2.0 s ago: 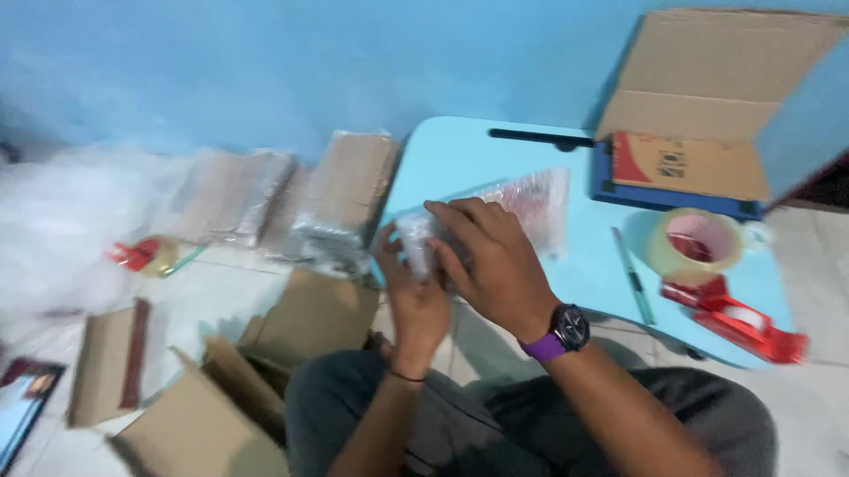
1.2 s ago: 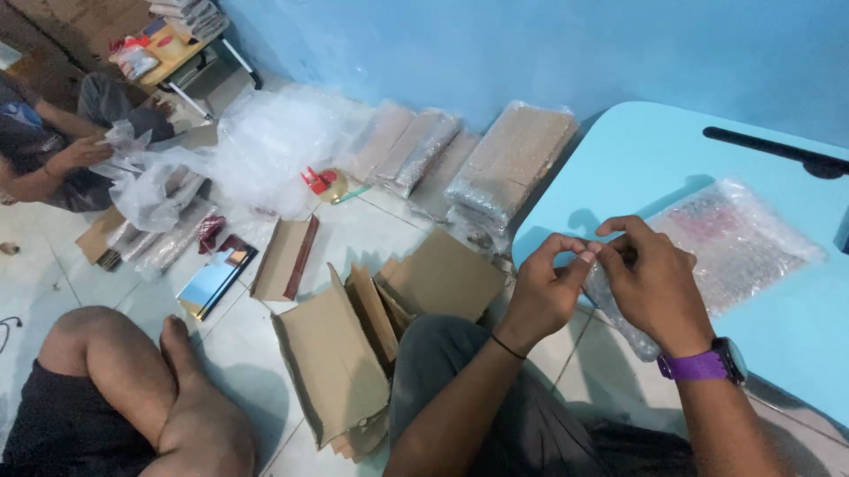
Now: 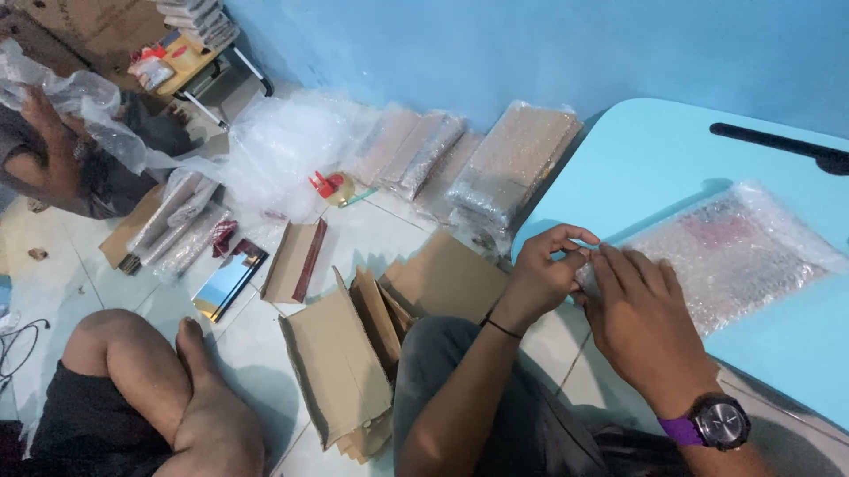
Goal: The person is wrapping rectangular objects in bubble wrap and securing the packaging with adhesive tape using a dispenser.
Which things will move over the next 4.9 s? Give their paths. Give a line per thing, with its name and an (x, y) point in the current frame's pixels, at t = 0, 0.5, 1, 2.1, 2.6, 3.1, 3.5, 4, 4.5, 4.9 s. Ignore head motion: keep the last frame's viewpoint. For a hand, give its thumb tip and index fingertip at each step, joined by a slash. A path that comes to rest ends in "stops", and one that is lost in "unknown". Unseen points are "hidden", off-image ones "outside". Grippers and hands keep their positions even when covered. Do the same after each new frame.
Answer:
bubble-wrapped flat rectangular package: (710, 261) (709, 264) (707, 264) (705, 257) (704, 260) (723, 248) (695, 257) stops
left hand: (584, 258)/(594, 246) (583, 259)/(576, 255) (583, 255)/(572, 252) (588, 251)/(581, 250) (585, 258)/(572, 263) (578, 255)/(566, 249) (610, 261)/(607, 242) outside outside outside
right hand: (584, 308)/(599, 258) (591, 302)/(606, 255) (591, 303)/(607, 252) (594, 290)/(604, 249) (598, 300)/(604, 260) (621, 304)/(613, 270) outside outside outside outside

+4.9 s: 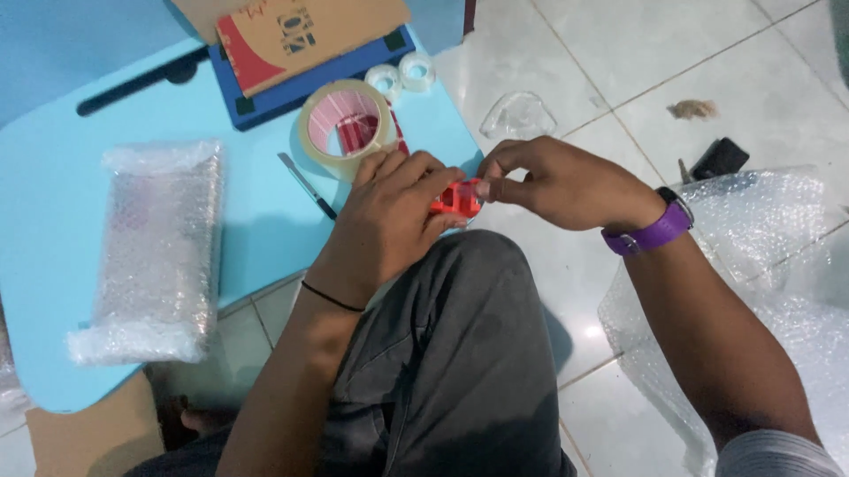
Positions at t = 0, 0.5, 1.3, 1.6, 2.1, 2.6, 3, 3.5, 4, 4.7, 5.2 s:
bubble-wrapped flat rectangular package: (155, 252) (155, 252) (155, 252) (155, 252) (155, 252) (155, 252) (155, 252) (165, 249) (183, 231) (176, 218) (205, 217)
left hand: (460, 220)/(459, 174) (464, 216)/(461, 175) (476, 374)/(466, 345) (406, 421)/(405, 394) outside (222, 473)/(234, 459) (150, 420)/(130, 395) (81, 352)/(88, 343) (77, 349)/(92, 339) (82, 362)/(64, 346) (43, 392)/(10, 390)
right hand: (489, 183)/(490, 204) (479, 198)/(478, 213) (493, 344)/(483, 338) (439, 394)/(432, 386) (385, 452)/(389, 424) (290, 425)/(289, 415) (235, 352)/(230, 350) (83, 319)/(82, 319) (85, 328)/(100, 318) (88, 375)/(88, 319) (138, 364)/(82, 327)

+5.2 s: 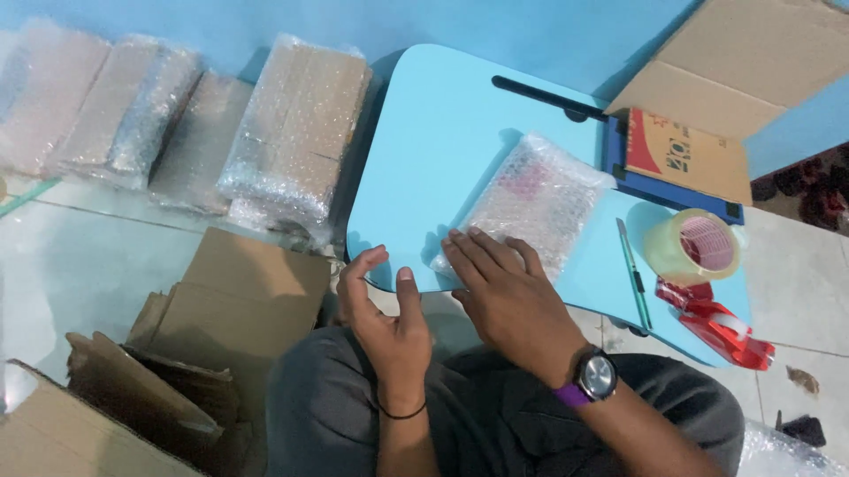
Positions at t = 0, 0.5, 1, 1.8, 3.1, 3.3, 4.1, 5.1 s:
small red tape dispenser: (727, 334) (727, 334) (727, 334) (727, 334) (756, 351) (742, 353) (739, 351) (725, 349)
left hand: (405, 273)/(383, 253) (393, 311)/(367, 291) (481, 394)/(486, 372) (530, 422)/(543, 395) (725, 362)/(773, 332) (719, 364)/(742, 333) (723, 360)/(732, 338) (726, 362)/(740, 337)
right hand: (456, 298)/(450, 242) (602, 396)/(607, 360) (532, 449)/(540, 416) outside/(567, 463) (797, 354)/(775, 339) (796, 351)/(769, 342) (788, 341)/(765, 354) (755, 362)/(745, 369)

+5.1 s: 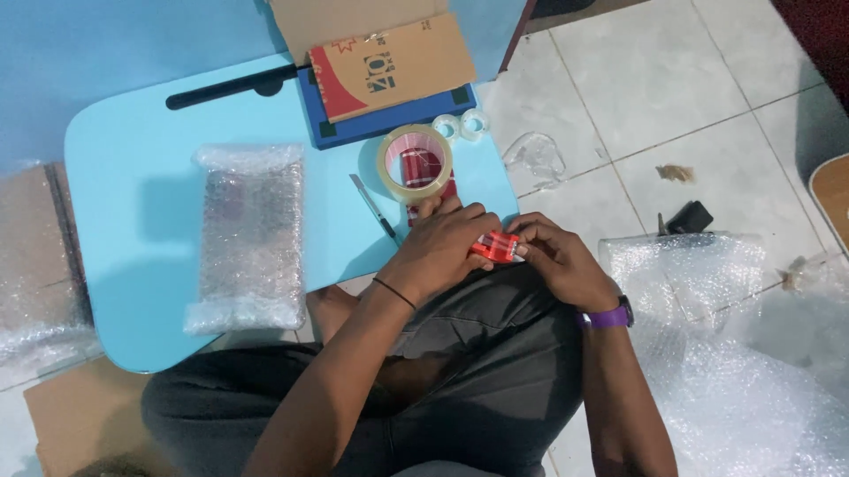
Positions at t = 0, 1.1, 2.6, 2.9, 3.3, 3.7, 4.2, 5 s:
small red tape dispenser: (494, 246) (482, 213) stops
left hand: (490, 262)/(498, 229) (404, 388)/(404, 369) (290, 411)/(301, 388) (284, 387)/(263, 358) (292, 359)/(291, 331) (299, 350)/(294, 317) (296, 353)/(284, 314) (193, 344)/(161, 313)
right hand: (514, 248)/(514, 257) (441, 365)/(437, 352) (327, 381)/(322, 377) (314, 316)/(314, 322) (293, 309)/(304, 313) (293, 299)/(313, 300) (303, 303)/(304, 272) (275, 348)/(283, 290)

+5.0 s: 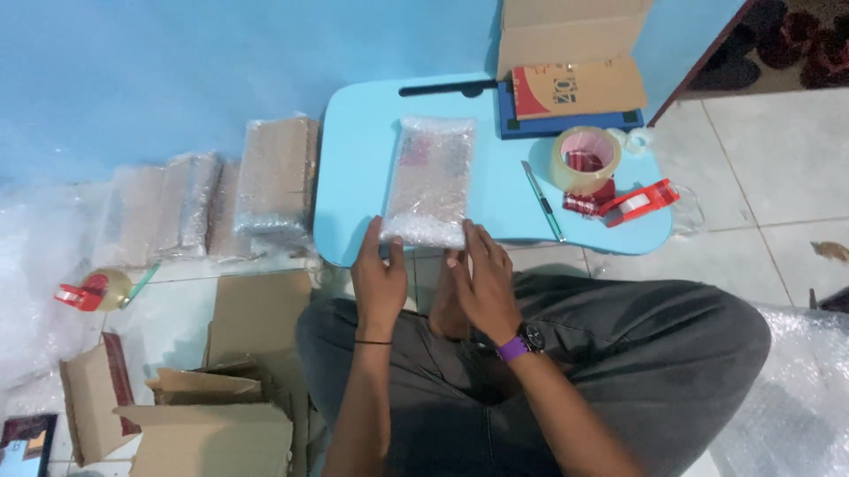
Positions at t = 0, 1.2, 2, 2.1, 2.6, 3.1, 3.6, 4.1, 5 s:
bubble-wrapped flat rectangular package: (431, 182) (397, 192) (413, 183) (410, 191) (417, 198) (402, 203) (407, 191) (416, 191) (420, 205)
left hand: (396, 240)/(377, 216) (328, 233)/(313, 205) (335, 198)/(348, 203) (335, 197)/(323, 195) (370, 184)/(350, 158) (378, 195)/(354, 172) (314, 207)/(311, 189) (342, 225)/(330, 212) (340, 232)/(322, 206)
right hand: (450, 260)/(467, 219) (520, 224)/(547, 195) (505, 166)/(486, 159) (488, 178)/(489, 166) (450, 173)/(462, 146) (422, 184)/(433, 157) (474, 164)/(474, 141) (497, 188)/(488, 173) (500, 175)/(494, 158)

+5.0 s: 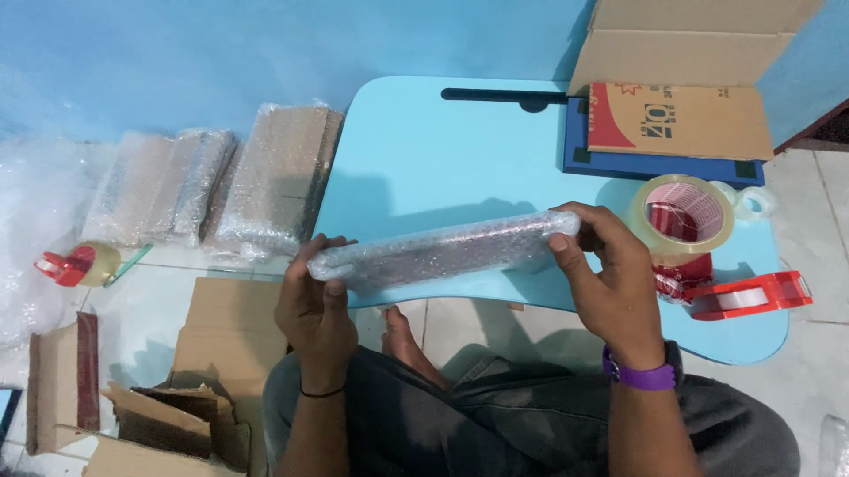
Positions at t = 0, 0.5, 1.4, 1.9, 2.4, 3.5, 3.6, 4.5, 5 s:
bubble-wrapped flat rectangular package: (444, 252) (440, 262) (441, 261) (450, 260) (446, 258) (434, 243) (419, 227) (441, 230) (459, 247)
left hand: (335, 281)/(320, 240) (331, 289)/(325, 247) (333, 293)/(332, 251) (354, 282)/(328, 261) (343, 290)/(335, 241) (395, 275)/(346, 255) (389, 263)/(336, 238) (380, 255)/(356, 234) (421, 304)/(423, 276)
right hand: (556, 236)/(551, 209) (546, 232)/(550, 222) (545, 239)/(543, 209) (544, 235)/(546, 210) (546, 231)/(544, 201) (556, 223)/(561, 175) (545, 224)/(554, 178) (486, 256)/(511, 204) (513, 248)/(506, 219)

